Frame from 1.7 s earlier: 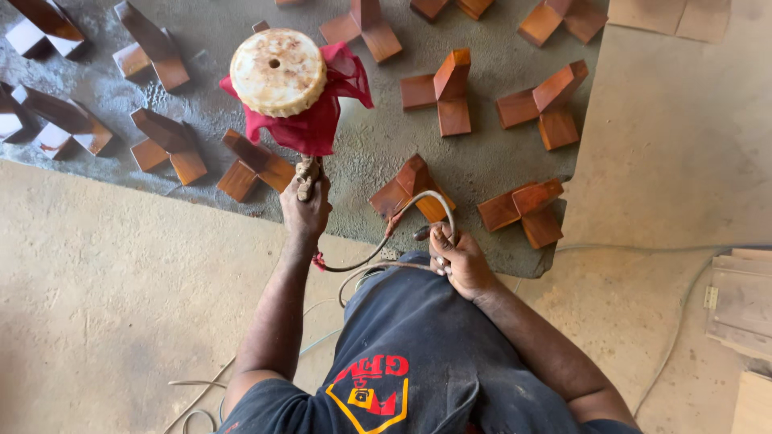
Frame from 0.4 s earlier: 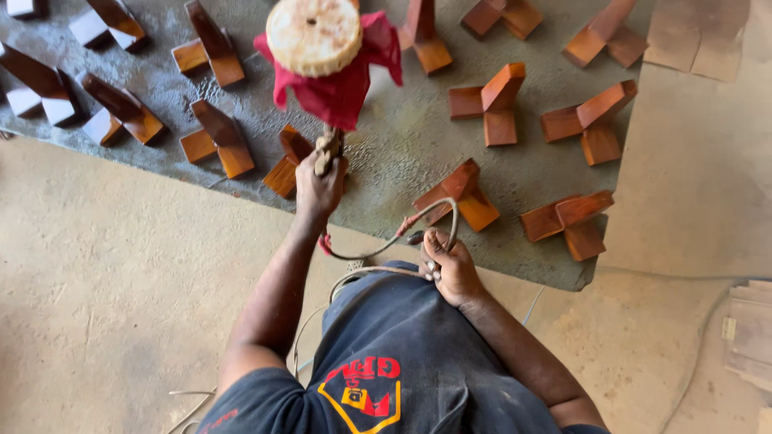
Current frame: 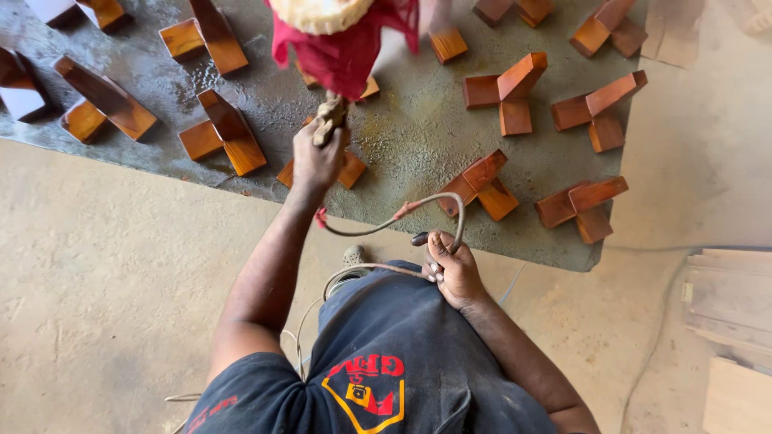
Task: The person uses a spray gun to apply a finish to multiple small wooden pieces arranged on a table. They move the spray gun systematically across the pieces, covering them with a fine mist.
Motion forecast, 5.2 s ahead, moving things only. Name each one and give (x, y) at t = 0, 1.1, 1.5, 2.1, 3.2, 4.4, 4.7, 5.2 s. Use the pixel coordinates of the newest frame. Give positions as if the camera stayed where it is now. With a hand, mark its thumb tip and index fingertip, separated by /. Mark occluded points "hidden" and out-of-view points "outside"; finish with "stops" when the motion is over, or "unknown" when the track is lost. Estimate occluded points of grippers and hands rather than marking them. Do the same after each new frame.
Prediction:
spray gun with white cup and red cloth: (328, 63) (334, 76) (347, 73) (362, 114) (404, 99) (507, 157) (519, 171) (458, 168)
grey air hose with red tape: (437, 197) (432, 203) (427, 204) (421, 222) (465, 226) (546, 279) (558, 280) (544, 288)
left hand: (338, 127)/(343, 125) (340, 145)/(339, 149) (343, 140)/(347, 136) (350, 182)/(352, 191) (405, 163)/(407, 162) (488, 236)/(477, 236) (517, 241)/(508, 231) (469, 237)/(467, 236)
right hand: (435, 237)/(419, 245) (437, 241)/(421, 248) (423, 245)/(409, 249) (415, 252)/(400, 258) (432, 259)/(417, 264) (523, 322)/(513, 330) (525, 327)/(515, 334) (514, 335)/(498, 341)

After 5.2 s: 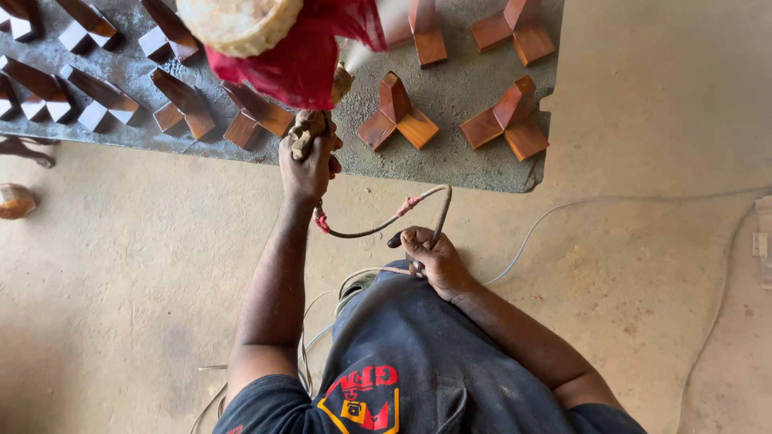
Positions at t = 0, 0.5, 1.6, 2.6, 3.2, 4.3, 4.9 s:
spray gun with white cup and red cloth: (287, 66) (231, 115) (231, 180) (269, 196) (348, 220) (341, 211) (348, 192)
grey air hose with red tape: (434, 190) (375, 230) (333, 262) (363, 263) (438, 277) (455, 277) (436, 278)
left hand: (323, 135)/(330, 138) (266, 176)/(274, 181) (258, 243)/(269, 242) (291, 248)/(295, 247) (370, 280)/(372, 278) (368, 271)/(373, 268) (361, 257)/(368, 254)
right hand: (406, 237)/(395, 247) (362, 269)/(353, 276) (329, 299)/(325, 305) (350, 296)/(343, 300) (414, 310)/(408, 317) (441, 304)/(438, 314) (423, 306)/(415, 313)

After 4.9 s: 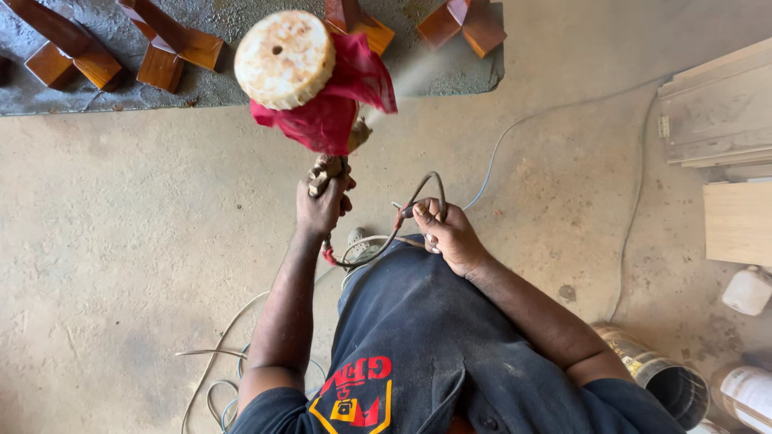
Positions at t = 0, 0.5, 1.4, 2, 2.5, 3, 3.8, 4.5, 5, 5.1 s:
spray gun with white cup and red cloth: (314, 106) (363, 112) (426, 150) (414, 35) outside outside outside (287, 64) (230, 221) (232, 242)
grey air hose with red tape: (427, 177) (433, 185) (520, 167) (518, 124) (491, 87) (501, 69) (487, 65) (399, 82) (331, 190) (320, 202)
left hand: (342, 177)/(348, 174) (366, 178)/(365, 179) (461, 199)/(457, 199) (450, 108)/(449, 111) (395, 43)/(395, 53) (397, 21)/(398, 33) (364, 40)/(366, 53) (338, 122)/(332, 120) (315, 242)/(299, 246) (310, 257)/(305, 263)
right hand: (420, 209)/(413, 219) (432, 215)/(424, 222) (513, 202)/(508, 213) (508, 165)/(502, 173) (484, 124)/(476, 132) (491, 111)/(484, 119) (494, 103)/(486, 112) (421, 95)/(415, 109) (334, 170)/(340, 179) (324, 181)/(331, 189)

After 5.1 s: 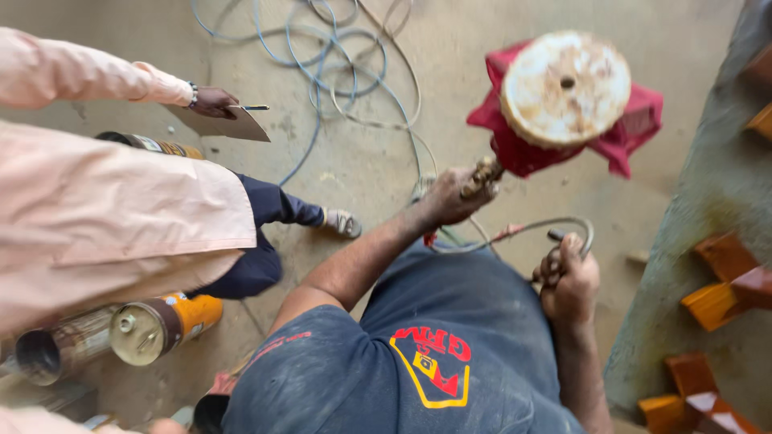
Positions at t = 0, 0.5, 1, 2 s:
spray gun with white cup and red cloth: (549, 121) (519, 98) (506, 139) (518, 140)
grey air hose with red tape: (549, 223) (513, 157) (509, 155) (545, 158)
left hand: (495, 192)/(489, 183) (467, 157)/(459, 154) (463, 170)/(458, 165) (466, 176)/(462, 170)
right hand: (574, 238)/(558, 238) (541, 171)/(528, 177) stops

